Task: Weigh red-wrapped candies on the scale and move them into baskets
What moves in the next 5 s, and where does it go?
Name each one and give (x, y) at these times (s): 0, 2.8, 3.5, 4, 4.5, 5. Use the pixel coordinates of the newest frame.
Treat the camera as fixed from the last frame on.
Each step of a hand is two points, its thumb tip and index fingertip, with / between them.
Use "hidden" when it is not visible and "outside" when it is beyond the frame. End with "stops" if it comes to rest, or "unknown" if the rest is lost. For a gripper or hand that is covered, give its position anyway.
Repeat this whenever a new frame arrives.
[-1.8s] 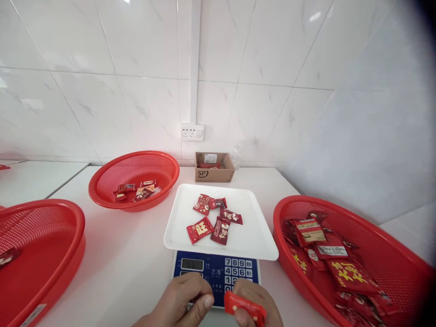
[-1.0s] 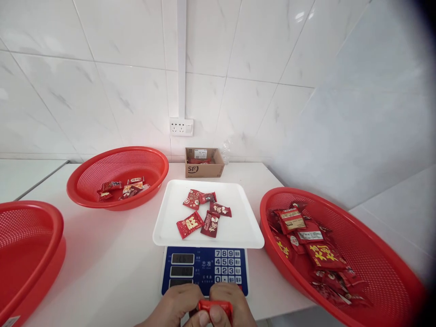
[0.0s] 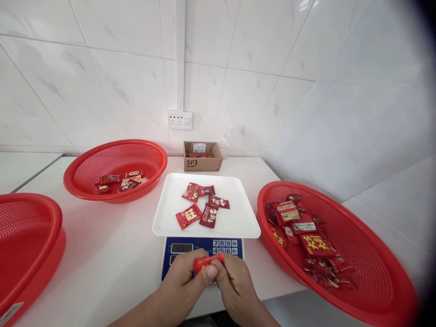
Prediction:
orange-red candy packet: (207, 263) (323, 197) (315, 201) (312, 201) (306, 201) (309, 201)
red plastic basket with assorted packets: (116, 170) (123, 171) (110, 192) (73, 221) outside outside
red plastic basket: (24, 253) (24, 253) (24, 253) (24, 253) (24, 253) (94, 169)
left hand: (215, 263)/(203, 282) (84, 190)/(71, 194) (62, 190)/(38, 173) unknown
right hand: (214, 260)/(211, 279) (338, 187)/(314, 216) (329, 190)/(306, 219) (327, 192)/(304, 219) (321, 190)/(301, 220) (326, 191)/(303, 222)

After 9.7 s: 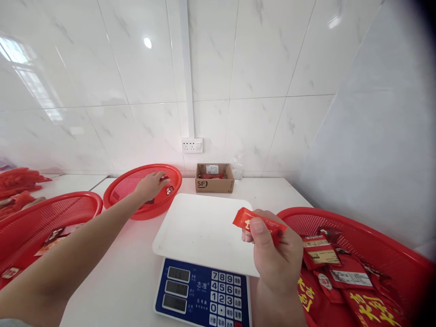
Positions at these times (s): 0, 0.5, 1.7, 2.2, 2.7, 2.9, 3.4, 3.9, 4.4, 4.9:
orange-red candy packet: (253, 221) (218, 221) (206, 215) stops
maroon candy packet: (163, 179) (157, 196) stops
left hand: (169, 179)/(166, 178) (171, 202)/(177, 204) (152, 223)/(159, 217) (156, 222)/(163, 217) (160, 222)/(165, 221) stops
right hand: (250, 221)/(250, 243) (220, 219)/(210, 238) (202, 229)/(201, 221) (285, 246)/(286, 240) (286, 268)/(287, 260) (301, 284)/(303, 278) (276, 258)/(277, 251) (282, 254)/(286, 250) (294, 254)/(295, 247) (255, 230)/(251, 226)

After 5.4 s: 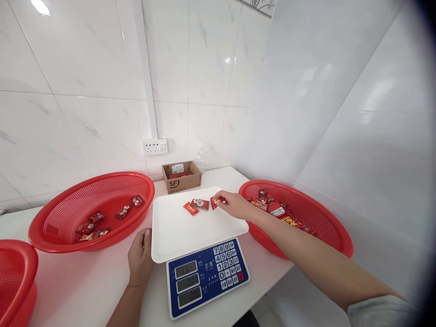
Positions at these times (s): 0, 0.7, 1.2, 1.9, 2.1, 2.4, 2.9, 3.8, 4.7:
orange-red candy packet: (191, 208) (191, 208) (191, 208) (182, 207) (184, 207) (182, 207) (192, 202) (187, 201) (187, 201)
red candy with yellow lettering: (217, 202) (192, 233) (186, 212) (185, 214) (191, 222) (195, 222) (195, 222) (190, 215) (190, 213)
right hand: (218, 202)/(214, 202) (193, 236)/(185, 220) (187, 214)/(182, 203) (186, 223)/(182, 211) (189, 221)/(186, 224) (185, 214)/(179, 211) (193, 216)/(191, 204) stops

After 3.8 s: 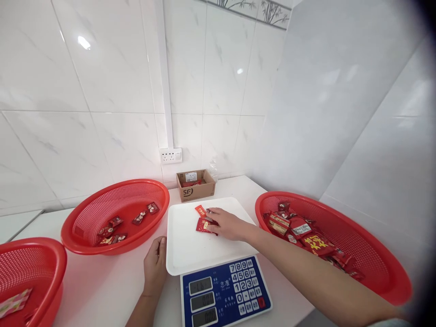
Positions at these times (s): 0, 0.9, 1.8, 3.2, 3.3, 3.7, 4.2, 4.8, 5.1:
red and white candy packet: hidden hidden hidden hidden hidden (320, 227) (245, 233) (236, 222) (233, 219)
right hand: (207, 226)/(204, 213) (208, 228)/(203, 213) (332, 272)/(333, 271) (321, 253)/(322, 260) (327, 253)/(325, 256) (318, 225)/(310, 222) (242, 228)/(233, 222) (237, 226)/(229, 213) (234, 224)/(224, 208)

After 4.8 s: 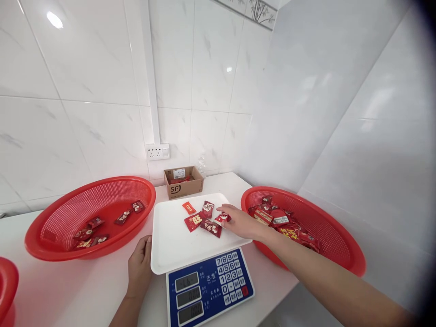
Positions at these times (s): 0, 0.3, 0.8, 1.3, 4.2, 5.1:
red and white candy packet: (223, 217) (220, 214) hidden hidden (209, 222) (209, 222)
red candy packet: hidden hidden hidden hidden (301, 233) (247, 199)
right hand: (223, 221)/(216, 209) (220, 220)/(211, 204) (194, 222)/(193, 210) (191, 224)/(192, 212) (303, 234)/(301, 232) (242, 202)/(242, 197)

